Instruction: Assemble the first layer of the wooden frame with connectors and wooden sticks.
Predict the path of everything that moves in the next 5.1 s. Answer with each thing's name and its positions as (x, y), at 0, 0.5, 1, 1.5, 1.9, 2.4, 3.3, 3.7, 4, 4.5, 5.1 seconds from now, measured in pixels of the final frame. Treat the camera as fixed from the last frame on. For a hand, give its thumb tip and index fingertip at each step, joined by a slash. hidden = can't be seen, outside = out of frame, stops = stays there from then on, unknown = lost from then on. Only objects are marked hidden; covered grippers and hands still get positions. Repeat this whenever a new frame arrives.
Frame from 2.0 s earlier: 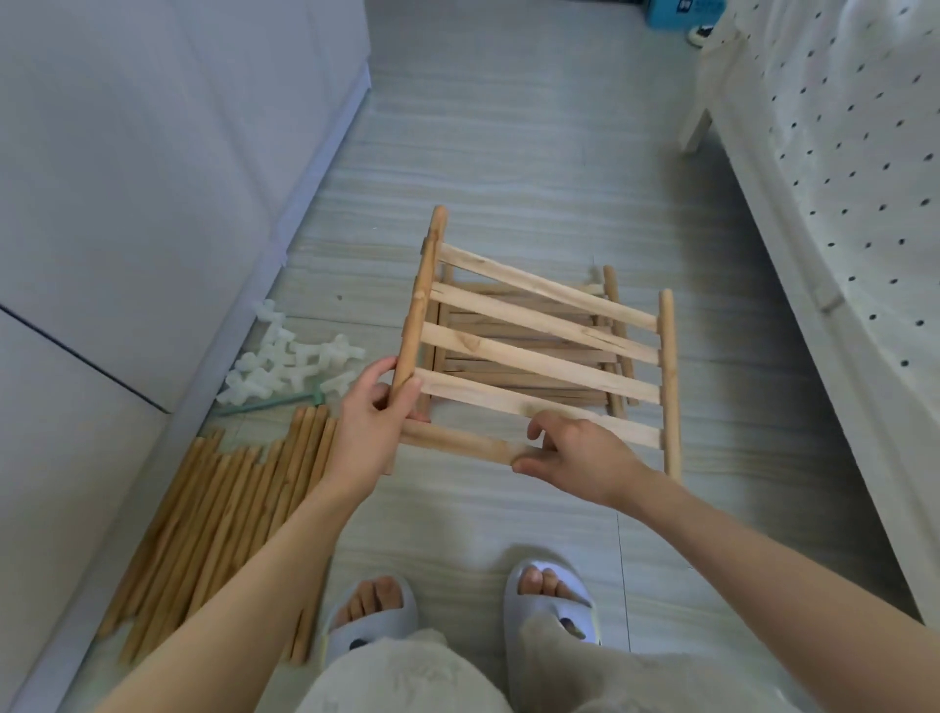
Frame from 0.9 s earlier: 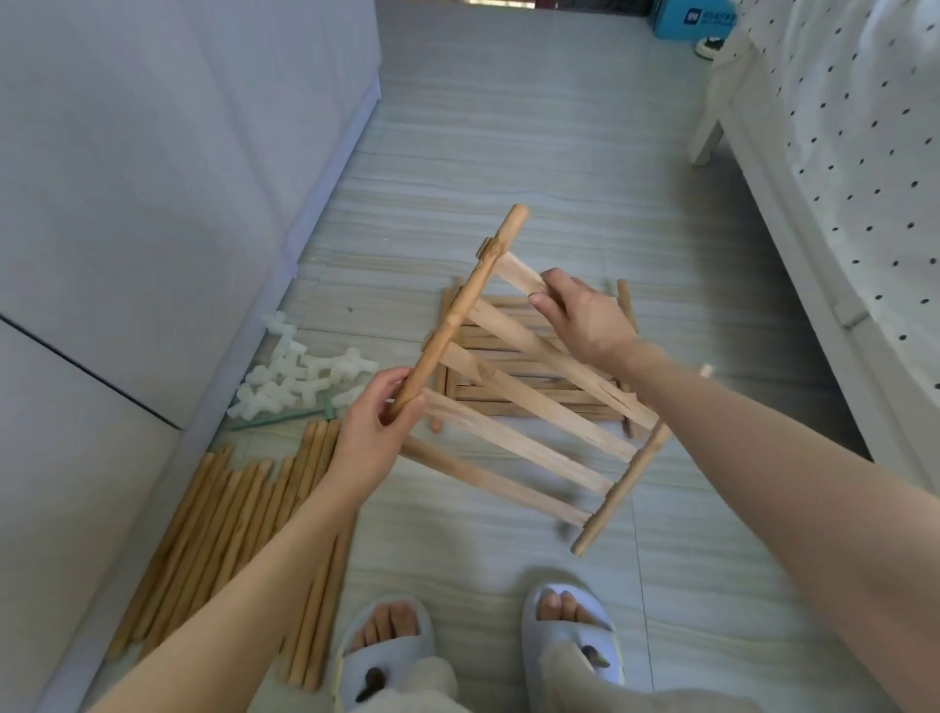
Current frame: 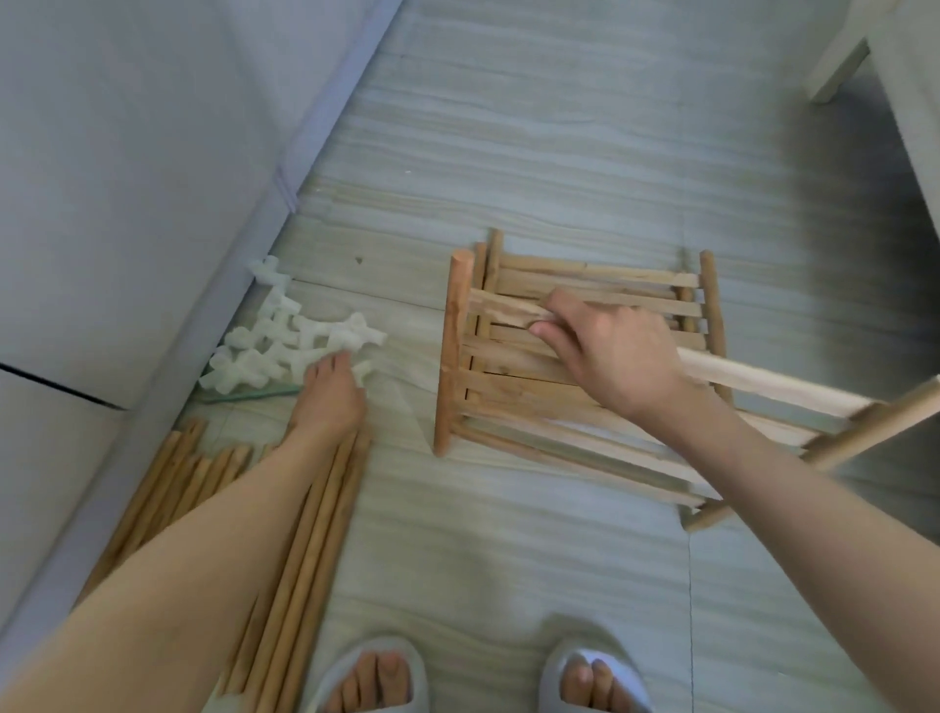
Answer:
slatted wooden panel: (602, 397) (632, 461) (687, 580) (692, 570) (697, 576) (695, 574) (705, 565) (709, 573) (711, 582) (709, 572) (654, 476)
white plastic connector: (360, 372) (375, 377) (326, 555) (376, 568) (386, 589) (440, 590) (460, 501) (466, 507) (469, 521) (470, 511) (414, 410)
left hand: (356, 385)/(340, 352) (392, 376)/(366, 345) (323, 451)/(357, 441) (370, 445)/(413, 453) (382, 449)/(420, 455) (439, 440)/(441, 478) (444, 359)/(454, 414) (437, 404)/(458, 438) (414, 394)/(450, 440) (428, 384)/(446, 429) (338, 506)/(346, 489)
right hand: (531, 319)/(544, 304) (548, 381)/(550, 363) (528, 504)/(519, 468) (530, 489)/(527, 469) (529, 494)/(527, 474) (529, 496)/(528, 477) (532, 480)/(529, 455) (527, 494)/(532, 465) (527, 499)/(527, 466) (528, 488)/(541, 482) (509, 411)/(528, 416)

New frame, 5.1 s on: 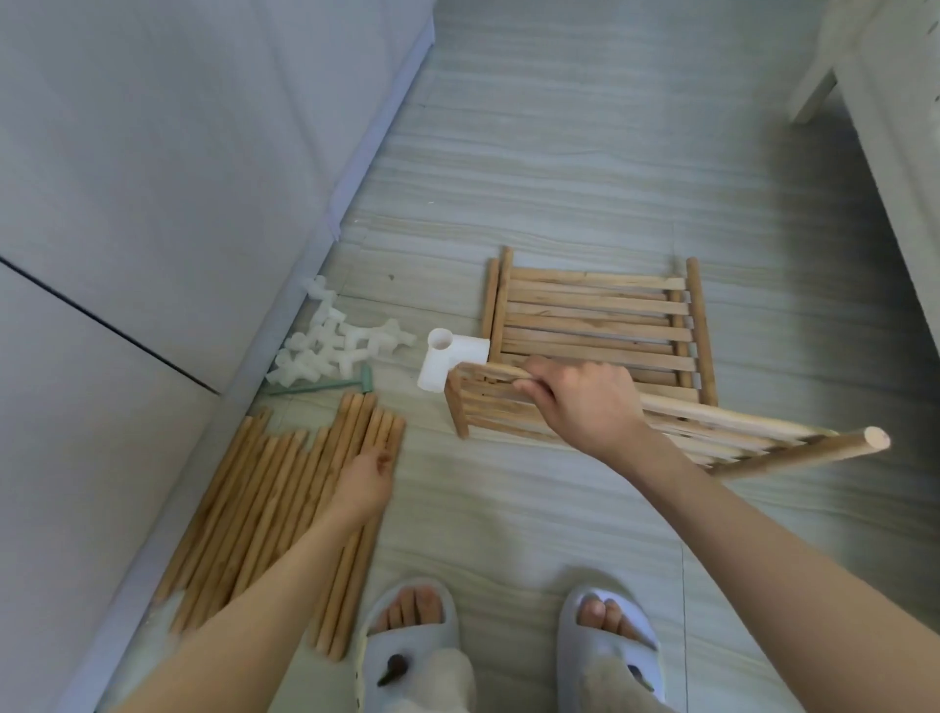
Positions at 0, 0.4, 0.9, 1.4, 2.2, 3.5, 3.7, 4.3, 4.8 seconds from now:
slatted wooden panel: (624, 419) (624, 415) (635, 408) (650, 421) (665, 451) (622, 435) (622, 431) (615, 423) (614, 419)
white plastic connector: (445, 356) (445, 356) (445, 356) hidden hidden (471, 345) (472, 343) (466, 345) (478, 335)
round wooden stick: (369, 537) (372, 529) (353, 441) (496, 368) (531, 398) (689, 372) (705, 359) (671, 376) (670, 360)
left hand: (382, 468)/(387, 457) (388, 491)/(378, 480) (354, 347)/(368, 384) (459, 272)/(492, 324) (483, 275)/(482, 295) (453, 303)/(476, 330) (454, 302)/(477, 330) (446, 309)/(462, 337) (458, 293)/(475, 326)
right hand: (514, 374)/(530, 381) (517, 372)/(532, 381) (516, 360)/(529, 365) (523, 347)/(532, 389) (526, 421)/(533, 414) (664, 371)/(652, 347) (668, 365)/(666, 342) (590, 381)/(592, 340) (601, 353)/(598, 341)

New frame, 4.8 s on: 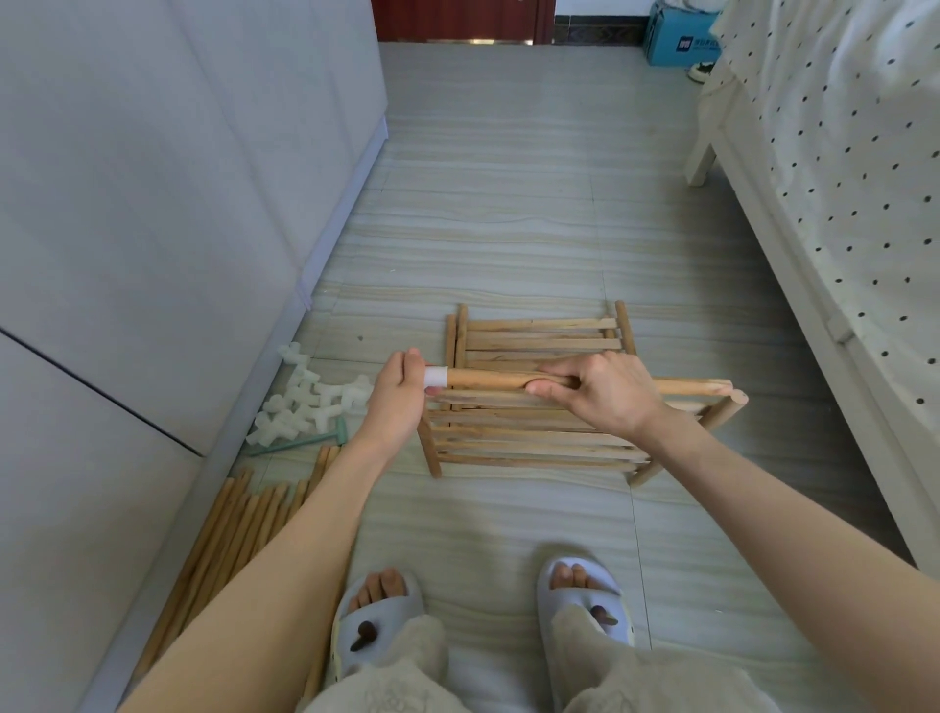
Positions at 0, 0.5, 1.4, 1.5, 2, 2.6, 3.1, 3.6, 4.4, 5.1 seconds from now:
slatted wooden panel: (540, 432) (549, 424) (526, 382) (524, 380) (522, 383) (546, 401) (568, 423) (571, 435) stops
white plastic connector: (432, 378) (430, 377) (429, 329) stops
round wooden stick: (587, 384) (587, 349) (587, 349) (587, 349) (587, 349) (587, 349) (587, 349) (587, 349) (566, 383) (555, 376)
white plastic connector: hidden hidden hidden hidden (382, 410) (356, 381) (508, 350) (509, 362) (765, 358) (753, 383)
left hand: (410, 344)/(427, 370) (406, 344)/(433, 362) (350, 411)/(351, 374) (353, 411)/(358, 378) (382, 422)/(376, 387) (361, 380)/(350, 369) (484, 320)/(502, 314) (488, 333)/(505, 326) (518, 373)/(520, 353) (498, 370)/(505, 359)
right hand: (523, 381)/(526, 373) (511, 427)/(502, 387) (509, 356)/(501, 349) (508, 353)/(500, 348) (507, 352)/(500, 349) (515, 385)/(501, 370) (551, 432)/(514, 394) (555, 355)/(538, 384) (771, 376)/(755, 342) (756, 383)/(745, 356)

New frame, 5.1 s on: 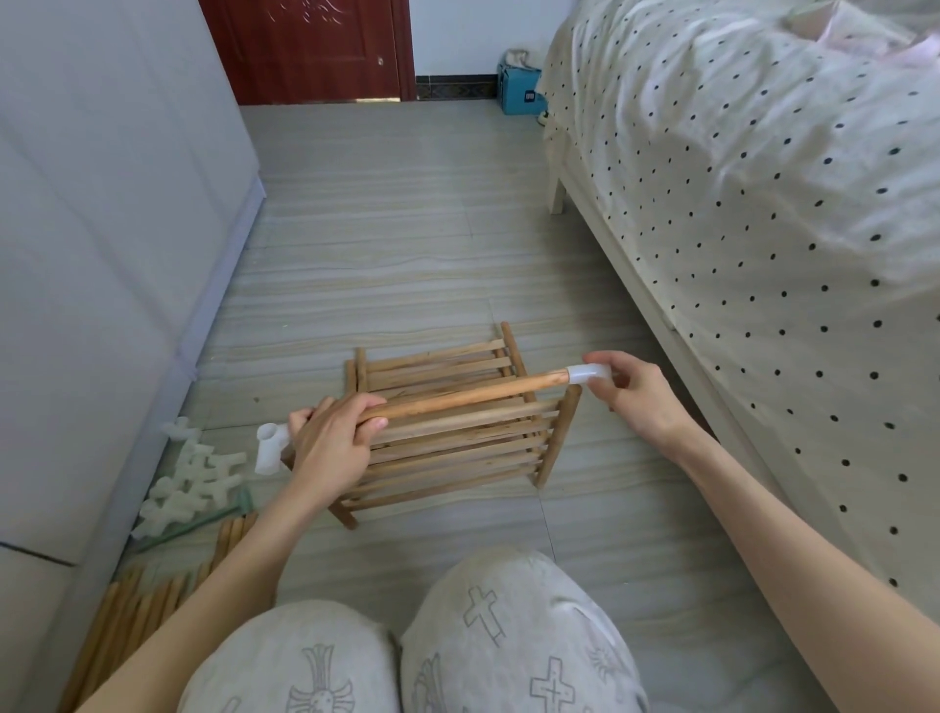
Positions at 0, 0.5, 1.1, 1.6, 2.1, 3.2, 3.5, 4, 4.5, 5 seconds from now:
slatted wooden panel: (448, 448) (447, 433) (423, 435) (455, 486) (458, 496) (482, 486) (486, 480) (479, 473) (402, 416) (446, 454)
white plastic connector: (272, 445) (249, 463) (262, 511) hidden hidden (374, 595) (381, 585) (379, 572) (323, 494) (275, 427)
round wooden stick: (438, 401) (405, 388) (330, 414) (341, 523) (343, 522) (375, 545) (381, 555) (378, 541) (365, 378) (439, 411)
white plastic connector: (590, 376) (541, 327) (394, 319) (332, 429) (339, 440) (365, 478) (369, 489) (368, 473) (496, 325) (578, 406)
left hand: (376, 406)/(382, 394) (342, 413)/(354, 398) (304, 391)/(330, 388) (324, 401)/(336, 420) (332, 414)/(338, 437) (365, 426)/(384, 420) (376, 412)/(426, 421) (364, 398)/(402, 416) (311, 383)/(303, 409) (411, 400)/(392, 408)
right hand: (591, 376)/(581, 355) (556, 325)/(534, 294) (436, 348)/(428, 325) (363, 439)/(362, 415) (378, 439)/(379, 418) (438, 458)/(460, 432) (444, 449)/(479, 433) (438, 439)/(471, 429) (493, 364)/(504, 380) (535, 460)/(544, 476)

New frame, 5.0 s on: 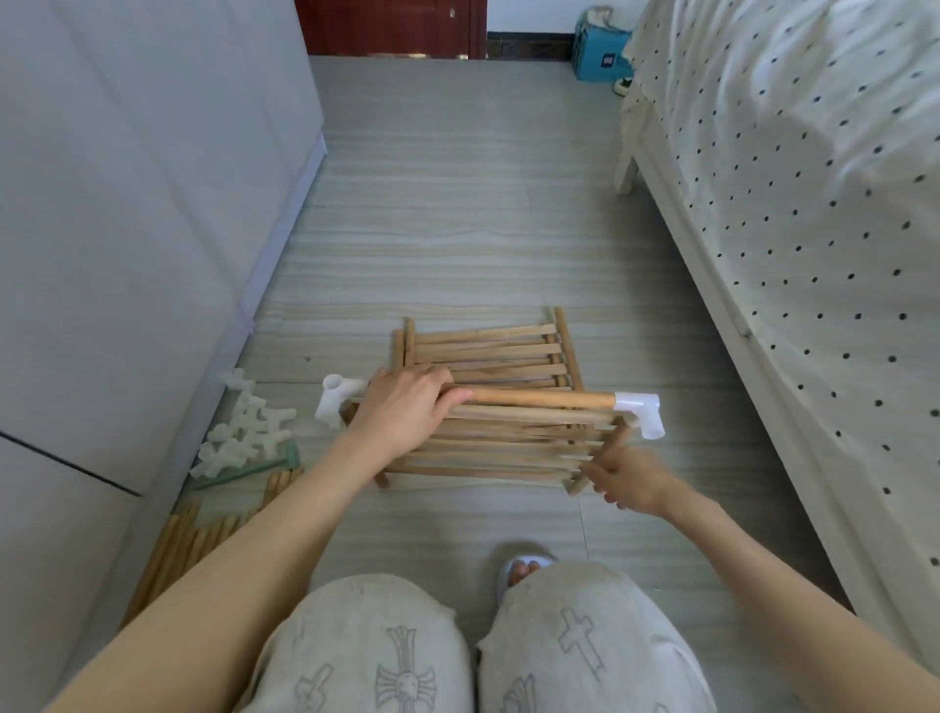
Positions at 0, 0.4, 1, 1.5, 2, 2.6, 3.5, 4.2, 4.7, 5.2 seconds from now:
slatted wooden panel: (499, 444) (478, 440) (470, 435) (476, 431) (475, 416) (445, 380) (455, 399) (473, 410) (463, 409) (436, 404)
white plastic connector: (336, 397) (336, 409) (336, 425) (354, 394) (349, 356) (573, 236) (537, 472) (561, 481) (549, 473) (549, 473)
round wooden stick: (492, 397) (489, 406) (492, 409) (509, 392) (505, 367) (589, 370) (452, 464) (474, 476) (460, 468) (460, 468)
white plastic connector: (642, 412) (652, 411) (652, 406) (652, 403) (645, 382) (597, 493) hidden (376, 478) (365, 473) (355, 469)
left hand: (470, 386)/(448, 389) (411, 362)/(387, 400) (389, 348)/(390, 387) (356, 325)/(374, 349) (353, 413)/(371, 399) (346, 349)/(361, 347) (478, 364)/(491, 356) (404, 384)/(435, 359) (384, 409)/(415, 371) (290, 463)/(300, 441)
right hand: (587, 459)/(592, 475) (512, 423)/(530, 394) (506, 411)/(533, 418) (515, 380)/(540, 377) (515, 353)/(534, 356) (556, 381)/(554, 398) (534, 384)/(531, 362) (510, 373)/(514, 375) (441, 379)/(444, 360) (395, 379)/(409, 373)

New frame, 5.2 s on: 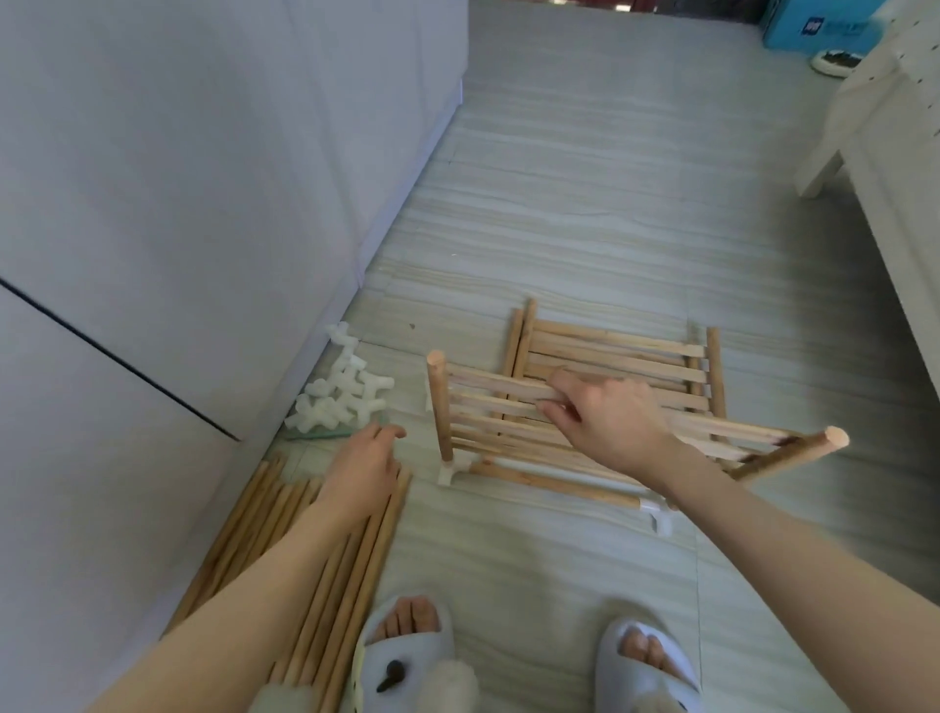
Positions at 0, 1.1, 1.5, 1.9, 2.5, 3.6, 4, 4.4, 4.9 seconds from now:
slatted wooden panel: (580, 434) (571, 423) (590, 434) (592, 433) (594, 438) (599, 438) stops
white plastic connector: (366, 407) (380, 381) (396, 328) (434, 323) (440, 336) (445, 342) (447, 335) (454, 352) (450, 347)
left hand: (389, 447)/(402, 424) (378, 386)/(374, 358) (371, 312)/(397, 293) (410, 307)/(432, 284) (437, 319)/(436, 298) (430, 344)/(449, 297) (435, 339)/(439, 310) (440, 355)/(456, 317) (441, 353)/(425, 323)
right hand: (539, 392)/(551, 386) (553, 412)/(573, 409) (542, 390)/(560, 392) (541, 390)/(554, 390) (541, 390)/(555, 389) (543, 394)/(561, 397) (540, 389)/(557, 391) stops

